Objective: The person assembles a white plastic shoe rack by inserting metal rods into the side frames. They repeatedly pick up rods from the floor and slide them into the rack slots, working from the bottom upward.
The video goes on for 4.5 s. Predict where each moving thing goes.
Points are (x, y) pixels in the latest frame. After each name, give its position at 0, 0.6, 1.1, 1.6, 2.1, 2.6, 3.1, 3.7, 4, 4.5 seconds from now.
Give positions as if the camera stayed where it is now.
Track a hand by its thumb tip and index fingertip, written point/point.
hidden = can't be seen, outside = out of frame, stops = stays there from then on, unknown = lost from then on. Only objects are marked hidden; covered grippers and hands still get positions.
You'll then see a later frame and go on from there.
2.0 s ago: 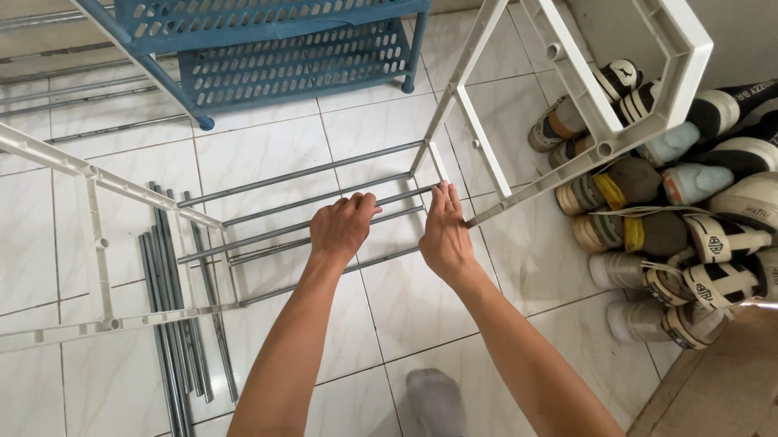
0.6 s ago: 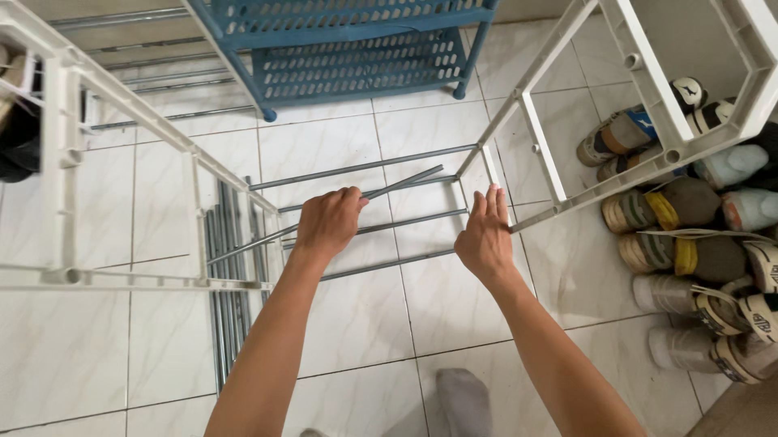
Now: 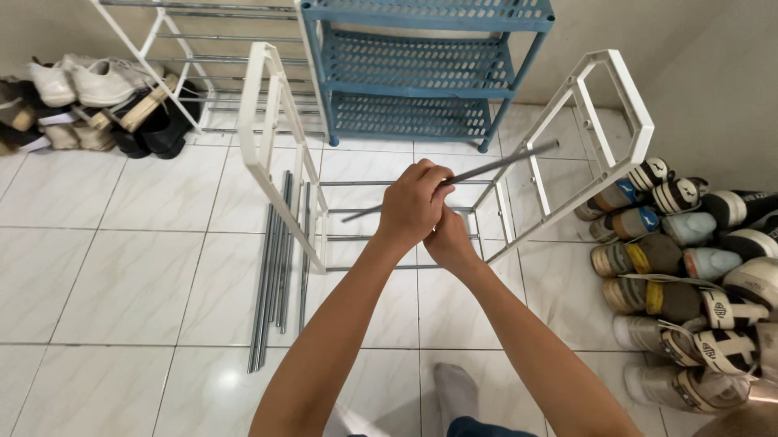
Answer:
gray metal rod: (450, 181) (389, 150) (226, 201) (277, 240) (291, 242) hidden hidden hidden hidden hidden
white plastic rack side frame: (559, 164) (559, 164) (559, 164) (559, 164) (559, 164) (559, 164) (559, 164) (559, 164) (571, 175) (574, 176)
left hand: (450, 186)/(447, 180) (349, 274)/(346, 260) (259, 309)/(255, 301) (287, 295)/(285, 298) (294, 292)/(289, 291) (292, 299)/(290, 298) (361, 275)/(361, 275) (440, 218)/(440, 214) (447, 202)/(447, 183) (443, 202)/(445, 187)
right hand: (423, 224)/(423, 209) (359, 259)/(365, 258) (264, 304)/(268, 299) (318, 314)/(314, 289) (317, 313)/(312, 285) (320, 310)/(307, 297) (388, 266)/(378, 256) (457, 226)/(458, 208) (486, 215)/(500, 189) (489, 216)/(505, 191)

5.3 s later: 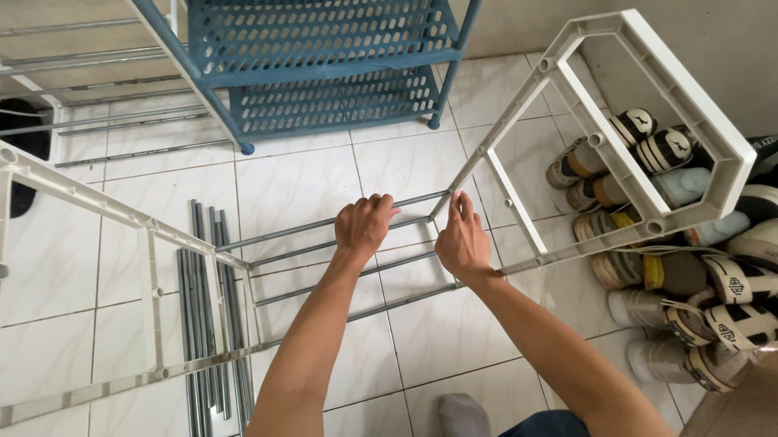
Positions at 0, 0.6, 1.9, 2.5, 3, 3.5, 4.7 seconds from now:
gray metal rod: (334, 221) (333, 215) (338, 210) (330, 218) (337, 230) (349, 227) (341, 235)
white plastic rack side frame: (122, 291) (122, 291) (122, 291) (51, 282) (112, 266) (113, 262) (154, 249)
white plastic rack side frame: (559, 176) (560, 168) (468, 265) stops
left hand: (398, 208)/(383, 208) (399, 204)/(380, 202) (360, 215)/(355, 194) (218, 282)/(192, 265) (204, 272)/(200, 264) (217, 275)/(199, 261) (213, 268)/(202, 255)
right hand: (449, 233)/(461, 192) (453, 212)/(467, 180) (404, 217)/(398, 201) (247, 266)/(234, 245) (238, 253)/(236, 250) (248, 243)/(252, 246) (228, 254)/(230, 251)

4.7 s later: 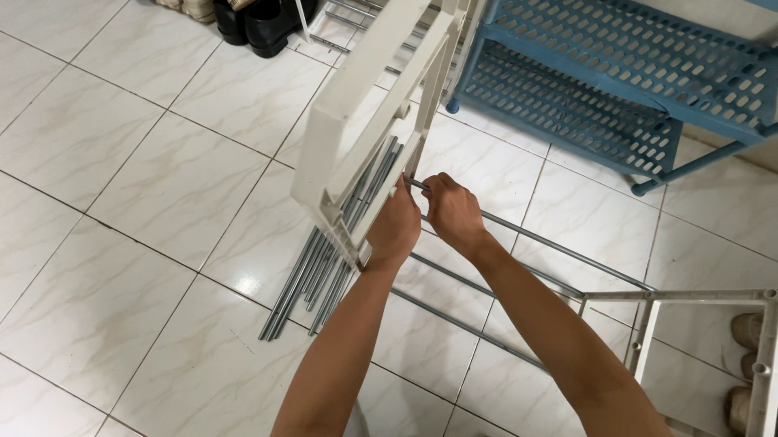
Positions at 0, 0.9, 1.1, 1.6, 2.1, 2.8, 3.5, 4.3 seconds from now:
gray metal rod: (531, 235) (571, 211) (578, 202) (533, 203) (503, 202) (517, 221) (365, 172) (341, 211)
white plastic rack side frame: (379, 152) (361, 134) stops
left hand: (407, 194)/(402, 178) (400, 187)/(388, 176) (433, 225)/(436, 205) (412, 284)/(418, 274) (410, 280)/(411, 276) (395, 276)/(398, 274) (350, 276)/(346, 275) (327, 262)/(323, 255)
right hand: (426, 190)/(427, 189) (460, 201)/(456, 198) (460, 224)/(449, 221) (443, 268)/(433, 265) (450, 316)/(451, 266) (442, 258)/(442, 244) (356, 268)/(356, 256) (360, 290)/(356, 255)

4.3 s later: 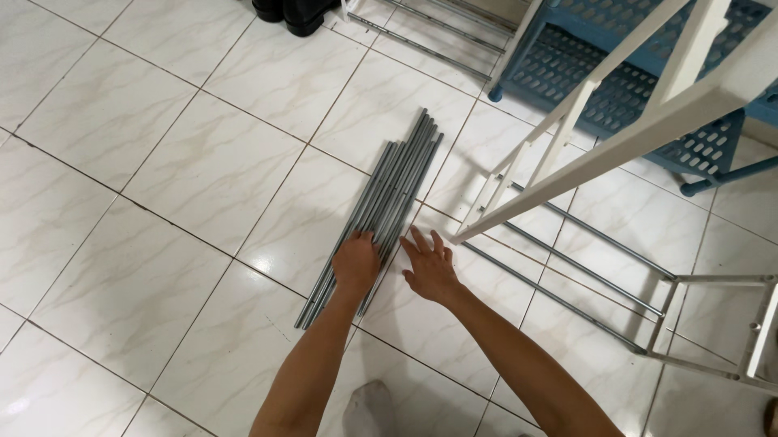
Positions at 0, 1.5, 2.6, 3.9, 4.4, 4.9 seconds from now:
gray metal rod: (553, 297) (599, 298) (601, 294) stops
white plastic rack side frame: (583, 134) (576, 138) (575, 149) (563, 152) (551, 149) (558, 152)
left hand: (375, 245)/(371, 238) (466, 253)/(467, 241) (463, 256)/(460, 243) stops
right hand: (406, 275)/(403, 239) (474, 262)/(481, 254) (477, 262)/(481, 261) (481, 260)/(480, 259) (479, 263)/(487, 261) (474, 260)/(479, 262)

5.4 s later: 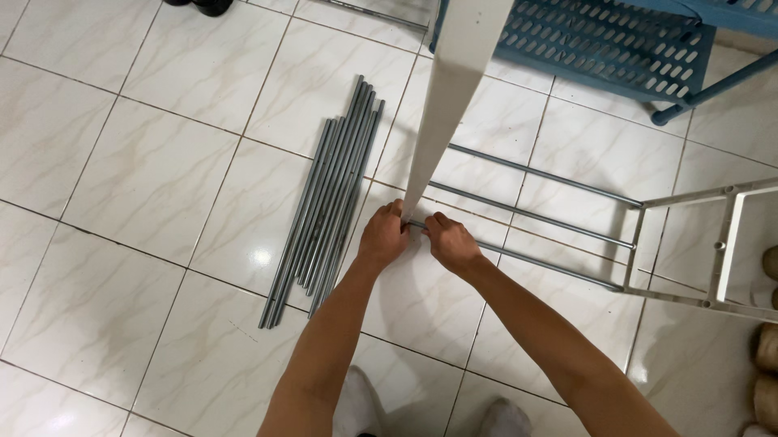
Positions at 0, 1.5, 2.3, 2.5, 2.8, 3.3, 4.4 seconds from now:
gray metal rod: (515, 254) (506, 256) (501, 246) (494, 244) stops
white plastic rack side frame: (447, 97) (412, 102) stops
white plastic rack side frame: (727, 246) (727, 246) outside outside outside outside outside
left hand: (405, 226)/(401, 209) (468, 256)/(467, 249) (561, 269)/(564, 254) (558, 265)/(558, 254) (563, 266)/(553, 259) (567, 265)/(547, 262) (558, 265)/(544, 253)
right hand: (426, 231)/(430, 228) (510, 254)/(508, 241) (617, 283)/(627, 271) (619, 284)/(619, 276) stops

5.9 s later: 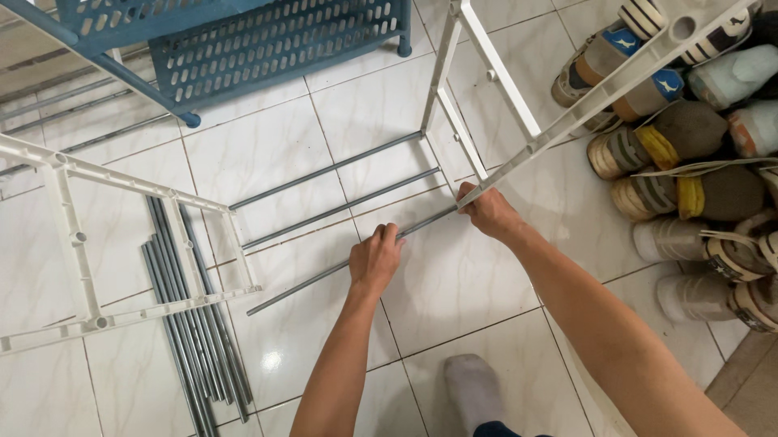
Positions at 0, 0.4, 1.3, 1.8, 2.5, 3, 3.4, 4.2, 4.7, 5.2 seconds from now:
gray metal rod: (355, 260) (323, 270) (226, 277) (92, 388) (194, 276) (212, 286) (192, 300) hidden hidden hidden
white plastic rack side frame: (103, 243) (103, 243) (103, 243) (103, 243) (103, 243) (103, 243) (103, 243) (62, 217) (41, 247) (41, 247)
white plastic rack side frame: (535, 67) (551, 57) (421, 188) stops
left hand: (403, 240)/(390, 235) (366, 236)/(360, 246) (230, 293)/(230, 280) (110, 398)/(104, 385) (174, 327)/(160, 313) (204, 344)/(175, 333) (197, 342)/(172, 331) (225, 298)/(223, 298) (247, 322)/(234, 329) (355, 261)/(347, 249)
right hand: (466, 208)/(463, 205) (467, 207)/(473, 202) (247, 359)/(252, 332) (204, 378)/(204, 354) (226, 335)/(234, 336) (228, 339)/(241, 326) (224, 351)/(220, 336) (296, 300)/(294, 296) (373, 262)/(364, 245) (456, 242)/(454, 244)

